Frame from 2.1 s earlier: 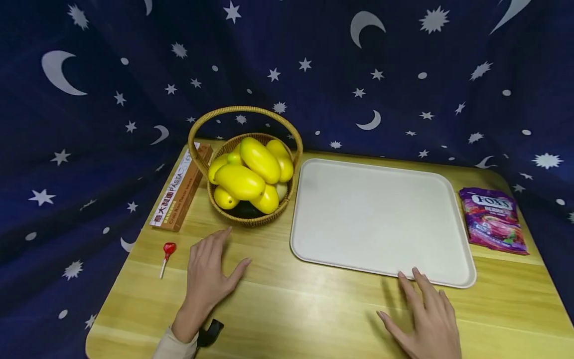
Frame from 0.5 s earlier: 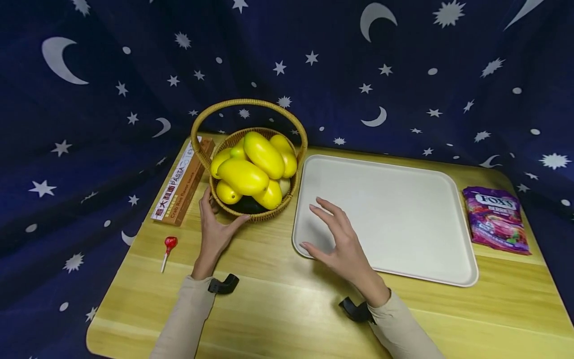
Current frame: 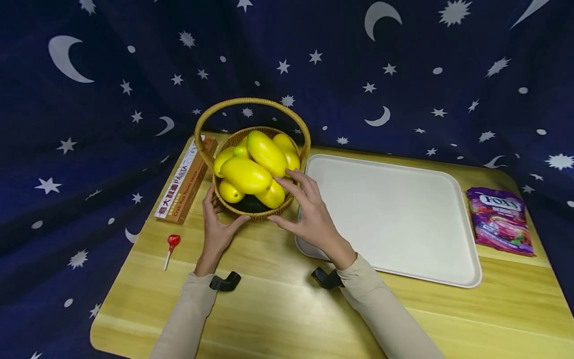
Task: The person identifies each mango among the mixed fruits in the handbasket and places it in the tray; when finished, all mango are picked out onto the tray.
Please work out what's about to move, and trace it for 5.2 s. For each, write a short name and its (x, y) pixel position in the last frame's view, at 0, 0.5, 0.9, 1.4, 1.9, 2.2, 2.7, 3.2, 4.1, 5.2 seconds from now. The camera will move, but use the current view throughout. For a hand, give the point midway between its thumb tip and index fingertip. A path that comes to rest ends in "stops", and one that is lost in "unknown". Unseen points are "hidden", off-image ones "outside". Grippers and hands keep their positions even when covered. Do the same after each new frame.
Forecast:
yellow mango: (246, 176) (246, 176) (246, 176) (246, 175) (247, 175) (251, 176) (267, 180) (303, 184) (333, 179) (330, 178)
right hand: (279, 200) (260, 185) (254, 180) (251, 182) (255, 180) (260, 184) (278, 188) (315, 193) (340, 184) (337, 183)

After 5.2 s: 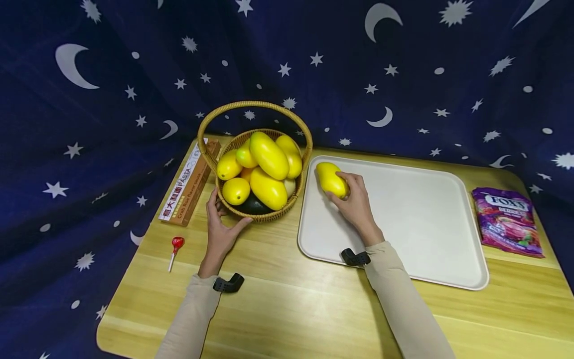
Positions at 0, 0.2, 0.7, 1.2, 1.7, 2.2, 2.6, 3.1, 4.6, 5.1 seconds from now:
yellow mango: (268, 155) (268, 155) (268, 155) (268, 155) (268, 155) (268, 155) (267, 155) (266, 153) (303, 175) (341, 179)
right hand: (339, 184) (339, 182) (339, 181) (338, 179) (305, 177) (278, 171) (274, 165) (273, 160) (312, 185) (351, 189)

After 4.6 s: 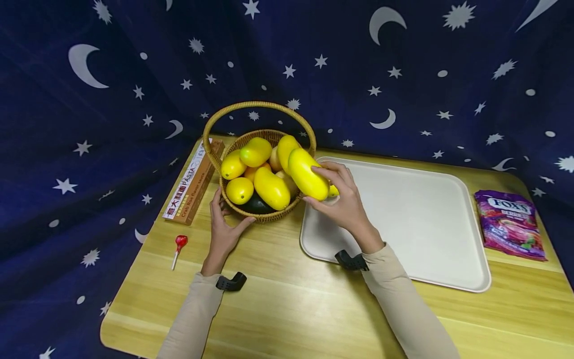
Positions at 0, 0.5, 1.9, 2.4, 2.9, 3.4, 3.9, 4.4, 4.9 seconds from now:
yellow mango: (308, 175) (344, 179) (357, 176) (356, 176) (355, 176) (350, 177) stops
right hand: (316, 185) (354, 189) (364, 179) (363, 178) (363, 178) (365, 178) (339, 183) (298, 194) (280, 192)

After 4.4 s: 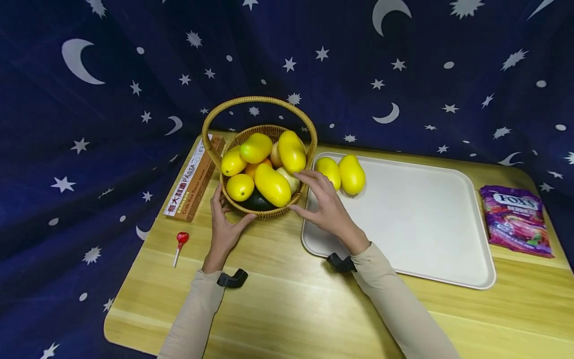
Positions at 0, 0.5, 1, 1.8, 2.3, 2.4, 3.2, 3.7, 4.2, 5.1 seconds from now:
yellow mango: (273, 185) (273, 185) (272, 185) (279, 184) (293, 186) (295, 186) (341, 174) (378, 175) (382, 178) (383, 178)
right hand: (298, 191) (281, 189) (277, 191) (286, 192) (302, 196) (304, 196) (353, 185) (389, 181) (393, 182) (395, 181)

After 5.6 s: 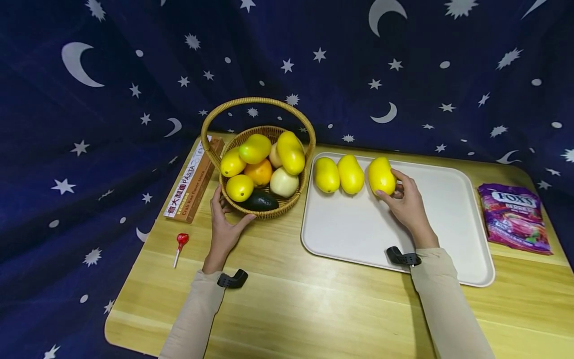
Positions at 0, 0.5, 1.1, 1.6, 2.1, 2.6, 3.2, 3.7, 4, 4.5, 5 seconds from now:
yellow mango: (239, 187) (239, 187) (239, 187) (239, 187) (239, 187) (239, 187) (239, 188) (246, 190) (262, 187) (292, 183) (332, 181)
right hand: (394, 180) (390, 178) (331, 187) (298, 189) (256, 188) (239, 189) (240, 190) (251, 195) (269, 193) (303, 190) (345, 192)

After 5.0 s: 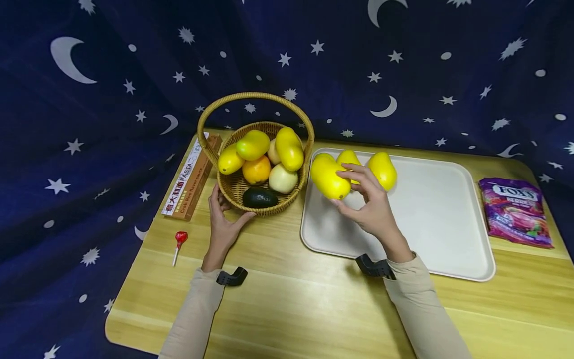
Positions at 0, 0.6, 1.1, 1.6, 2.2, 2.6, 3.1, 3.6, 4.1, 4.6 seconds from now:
yellow mango: (331, 177) (398, 169) (416, 172) (415, 176) stops
right hand: (344, 189) (411, 177) (429, 177) (428, 181) (426, 182) (426, 182) (427, 182) (430, 179) (410, 175) (354, 177)

